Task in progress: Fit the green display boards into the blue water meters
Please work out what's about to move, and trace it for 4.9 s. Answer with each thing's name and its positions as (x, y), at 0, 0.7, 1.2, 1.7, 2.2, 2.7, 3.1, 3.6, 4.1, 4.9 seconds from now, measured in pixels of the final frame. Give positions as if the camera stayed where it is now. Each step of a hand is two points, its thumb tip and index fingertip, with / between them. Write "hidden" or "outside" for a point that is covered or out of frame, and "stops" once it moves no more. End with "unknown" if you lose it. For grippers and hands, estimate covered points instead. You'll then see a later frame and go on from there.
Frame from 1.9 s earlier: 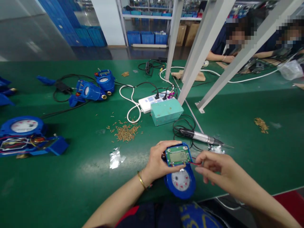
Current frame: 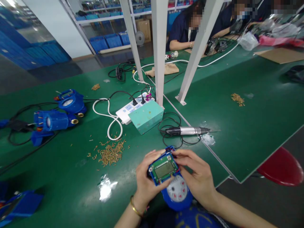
blue water meter: (174, 183) (175, 181) (174, 181) (175, 181) (176, 180) (176, 181) (173, 183) (170, 184) (173, 185) (168, 186)
left hand: (175, 177)/(162, 156) (173, 178)/(160, 157) (173, 177)/(161, 157) (172, 177)/(161, 159) (174, 174)/(161, 156) (175, 177)/(165, 155) (172, 180)/(159, 158) (167, 180)/(155, 160) (172, 184)/(163, 159) (167, 187)/(164, 158)
right hand: (178, 162)/(172, 164) (178, 162)/(172, 161) (178, 161)/(173, 163) (180, 161)/(173, 165) (180, 159)/(175, 165) (182, 163)/(175, 168) (180, 163)/(172, 168) (174, 163)/(171, 171) (177, 165)/(176, 175) (176, 167)/(176, 178)

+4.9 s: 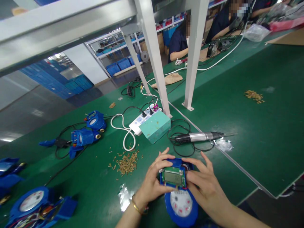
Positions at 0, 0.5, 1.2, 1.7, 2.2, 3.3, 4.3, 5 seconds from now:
blue water meter: (180, 194) (178, 192) (179, 190) (177, 185) (178, 186) (179, 191) (180, 191) (184, 195)
green display board: (173, 177) (173, 175) (173, 175) (172, 175) (175, 180) (174, 177) (174, 170) (180, 172)
left hand: (179, 195)/(173, 165) (180, 196)/(172, 161) (180, 196)/(168, 157) (178, 194)/(172, 161) (178, 198)/(174, 163) (181, 200)/(172, 162) (184, 183)/(171, 160) (190, 188)/(176, 162)
right hand: (187, 174)/(188, 186) (188, 173)/(188, 187) (189, 173)/(188, 185) (190, 175)/(189, 188) (190, 177)/(188, 190) (188, 175)/(187, 185) (188, 183)/(188, 178) (189, 169)/(190, 176)

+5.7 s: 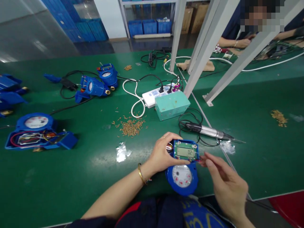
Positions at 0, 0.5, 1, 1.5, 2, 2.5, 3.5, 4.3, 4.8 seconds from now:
left hand: (194, 165)/(184, 142) (194, 163)/(184, 141) (194, 164)/(184, 142) (184, 165)/(186, 141) (185, 162)/(184, 140) (180, 166)/(184, 140) (184, 169)/(185, 141) (180, 156)/(184, 140) (179, 154)/(183, 142)
right hand: (204, 161)/(202, 153) (198, 162)/(195, 154) (198, 158)/(194, 152) (199, 158)/(196, 154) (192, 159)/(196, 150) (196, 159)/(198, 149) (195, 159)/(199, 150) (195, 159)/(199, 151) (194, 159)/(197, 151)

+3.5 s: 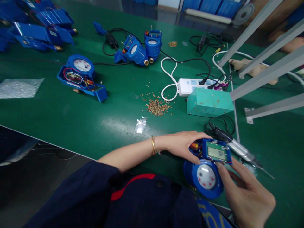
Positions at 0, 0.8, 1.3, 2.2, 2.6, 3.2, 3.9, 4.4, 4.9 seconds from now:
left hand: (204, 166)/(215, 142) (202, 153)/(214, 141) (202, 150)/(213, 142) (214, 164)/(216, 141) (215, 167)/(215, 141) (211, 166)/(216, 140) (212, 169)/(211, 135) (198, 171)/(199, 155) (201, 173)/(197, 157)
right hand: (219, 164)/(225, 158) (220, 163)/(225, 158) (219, 163)/(223, 157) (221, 164)/(223, 157) (221, 165)/(223, 157) (218, 164)/(226, 150) (212, 157)/(216, 141) stops

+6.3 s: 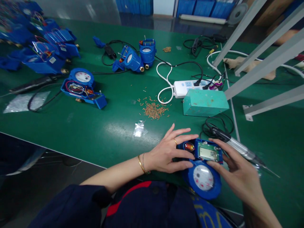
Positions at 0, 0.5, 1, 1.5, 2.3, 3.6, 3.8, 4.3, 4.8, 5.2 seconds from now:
left hand: (192, 168)/(195, 161) (193, 171)/(197, 162) (194, 168)/(194, 161) (196, 158)/(199, 141) (197, 153)/(201, 145) (196, 162)/(199, 147) (199, 161)/(206, 146) (197, 155)/(209, 144) (198, 152)/(203, 141) (197, 153)/(197, 140)

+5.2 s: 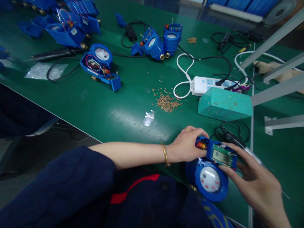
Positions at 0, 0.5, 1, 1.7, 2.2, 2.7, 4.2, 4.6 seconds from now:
blue water meter: (210, 170) (210, 169) (210, 169) (209, 168) (207, 169) (203, 164) hidden (202, 165)
green display board: (222, 156) (220, 156) (219, 155) (215, 155) (211, 158) (207, 154) hidden (208, 150)
left hand: (207, 153)/(209, 140) (204, 158)/(213, 141) (216, 166)/(221, 144) (217, 169)/(220, 145) (211, 172)/(218, 147) (208, 167)/(216, 144) unknown
right hand: (220, 163)/(225, 146) (220, 163)/(225, 146) (220, 164)/(224, 145) (215, 163)/(221, 147) (230, 171)/(222, 150) (223, 166)/(222, 146) unknown

